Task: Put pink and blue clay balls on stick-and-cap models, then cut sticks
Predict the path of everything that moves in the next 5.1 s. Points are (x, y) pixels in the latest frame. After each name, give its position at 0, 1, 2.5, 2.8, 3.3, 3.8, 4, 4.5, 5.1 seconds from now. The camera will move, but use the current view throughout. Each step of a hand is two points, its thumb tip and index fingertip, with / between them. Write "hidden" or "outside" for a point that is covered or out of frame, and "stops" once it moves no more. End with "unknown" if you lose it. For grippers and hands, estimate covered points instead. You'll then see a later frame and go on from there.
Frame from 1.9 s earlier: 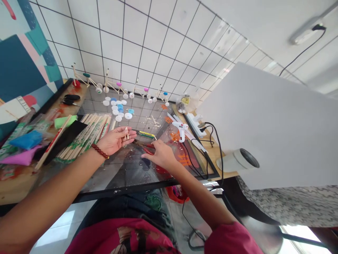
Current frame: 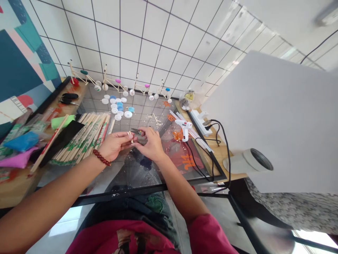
bunch of short wooden stick pieces: (130, 137) (126, 134) (126, 131) (126, 132) (129, 135) (128, 134) (132, 139) stops
short wooden stick: (155, 118) (154, 117) (131, 137) (131, 139) (133, 142) (135, 136) (138, 132) (136, 134) (135, 136)
left hand: (132, 136)/(134, 135) (131, 132)/(130, 132) (131, 132)/(131, 132) (132, 132)/(131, 132) (136, 135)/(133, 136) (134, 133)/(133, 133) (137, 139)/(136, 140) (141, 143)/(136, 145) (139, 141)/(137, 141)
right hand: (133, 143)/(136, 130) (155, 120)/(157, 120) (136, 138)/(134, 139) (138, 135)/(137, 136) (130, 142)/(134, 138) (142, 135)/(137, 135) (138, 138)/(134, 138) (133, 136)/(134, 130) (132, 140)/(134, 131)

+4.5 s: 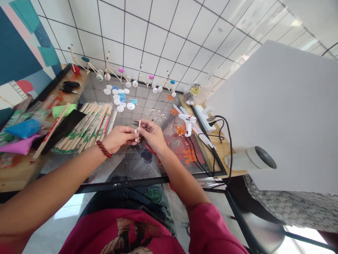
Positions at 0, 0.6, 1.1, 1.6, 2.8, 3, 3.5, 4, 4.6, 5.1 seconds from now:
red-handled pliers: (150, 148) (150, 148) (150, 148) (150, 148) (150, 148) (150, 148) (150, 148) (147, 145) (151, 137) (152, 140)
right hand: (136, 128)/(137, 122) (134, 132)/(137, 123) (131, 140)/(136, 118) (137, 130)/(137, 129) (133, 140)/(133, 122) (132, 141)/(133, 122) (134, 132)/(138, 133) (150, 153)/(154, 153) (163, 153)/(160, 145) (163, 156)/(155, 151)

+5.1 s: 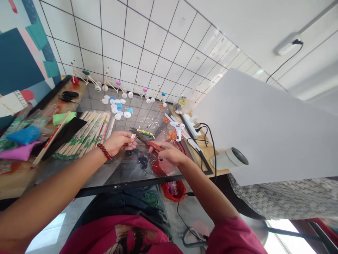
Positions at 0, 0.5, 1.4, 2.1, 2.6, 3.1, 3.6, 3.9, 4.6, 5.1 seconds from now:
red-handled pliers: (149, 143) (149, 146) (145, 144) (137, 140) (144, 140) (146, 145) hidden hidden hidden hidden
bunch of short wooden stick pieces: (133, 138) (134, 141) (132, 139) (130, 132) (126, 132) (128, 134) (131, 133) (133, 133) (133, 133) (132, 136)
left hand: (138, 141)/(136, 140) (139, 145)/(137, 143) (141, 141)/(135, 144) (132, 130)/(127, 140) (132, 128)/(130, 134) (133, 133)/(135, 133) (135, 134)/(135, 134) (136, 135)/(136, 134) (140, 134)/(137, 135) (138, 137)/(138, 131)
right hand: (159, 158)/(151, 153) (159, 159)/(151, 156) (149, 155)/(148, 150) (140, 153)/(140, 146) (148, 149)/(150, 142) (143, 154)/(151, 146) (138, 131)/(135, 129) (138, 132)/(135, 134) (135, 139)/(135, 128) (129, 144)/(130, 131)

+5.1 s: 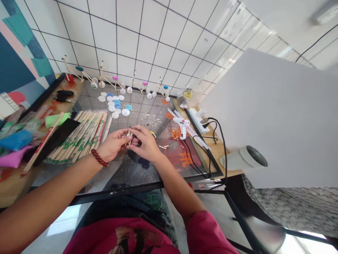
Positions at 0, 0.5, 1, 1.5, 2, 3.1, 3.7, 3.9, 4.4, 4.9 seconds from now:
green and yellow snips: (153, 133) (153, 133) (153, 133) (153, 133) (153, 133) (143, 132) (141, 130) (144, 128) (138, 129) (139, 129)
bunch of short wooden stick pieces: (129, 137) (130, 139) (131, 140) (129, 142) (125, 135) (120, 129) (123, 130) (126, 130) (127, 133) (129, 134)
left hand: (135, 137)/(136, 131) (138, 140)/(137, 134) (137, 142)/(137, 137) (136, 143)/(135, 138) (130, 135)/(132, 131) (126, 128)/(126, 128) (124, 129)/(121, 128) (124, 129)/(125, 127) (132, 132)/(129, 129) (134, 135)/(131, 137)
right hand: (126, 146)/(126, 131) (128, 145)/(127, 134) (126, 147)/(126, 134) (124, 148)/(123, 137) (136, 139)/(138, 128) (143, 134)/(142, 129) (144, 133)/(144, 130) (147, 131)/(146, 128) (130, 133)/(134, 138) (133, 132)/(133, 127)

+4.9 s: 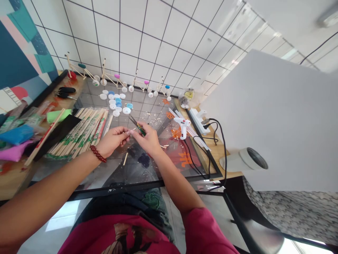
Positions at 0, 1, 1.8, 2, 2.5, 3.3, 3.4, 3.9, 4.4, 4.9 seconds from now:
green and yellow snips: (139, 128) (137, 132) (133, 131) (132, 131) (142, 127) (143, 130) (141, 131) (135, 134) (135, 134) (140, 131)
left hand: (134, 133)/(131, 135) (131, 129)/(132, 129) (129, 131)/(133, 132) (128, 131)/(132, 133) (130, 129)/(133, 131) (128, 137)/(130, 125) (130, 135)/(130, 124) (129, 131)/(126, 122) (130, 129)/(128, 120) (134, 131)/(133, 127)
right hand: (133, 130)/(133, 125) (136, 136)/(136, 132) (132, 135)/(132, 137) (132, 135)/(131, 137) (137, 130)/(139, 132) (138, 130)/(138, 132) (136, 131)/(137, 133) (125, 142)/(133, 135) (126, 138)/(129, 137) (130, 134)/(131, 135)

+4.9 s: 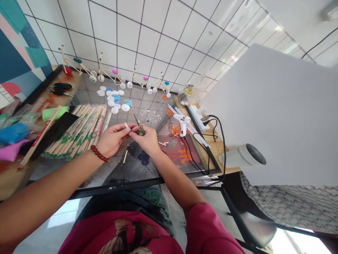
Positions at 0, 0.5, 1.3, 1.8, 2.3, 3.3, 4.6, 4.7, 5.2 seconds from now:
green and yellow snips: (140, 128) (146, 126) (136, 145) (144, 129) (145, 127) (138, 132) (138, 129) (139, 129) (141, 128)
bunch of short wooden stick pieces: (127, 127) (132, 130) (120, 123) (123, 125) (131, 131) (128, 132) (129, 130) (129, 129) (131, 135)
short wooden stick: (125, 156) (125, 156) (125, 156) (131, 131) (136, 130) hidden hidden hidden hidden
left hand: (133, 128)/(132, 124) (134, 131)/(136, 131) (123, 122)/(123, 122) (127, 124)/(126, 125) (137, 134)/(135, 133) (131, 132)/(131, 132) (134, 132)/(134, 132) (134, 132)/(134, 132) (140, 138)/(136, 137)
right hand: (129, 131)/(131, 132) (136, 128)/(135, 129) (129, 150)/(129, 150) (135, 131)/(135, 132) (133, 131)/(138, 120) (128, 138)/(132, 120) (130, 138)/(132, 121) (129, 138)/(132, 121) (129, 133)/(131, 132)

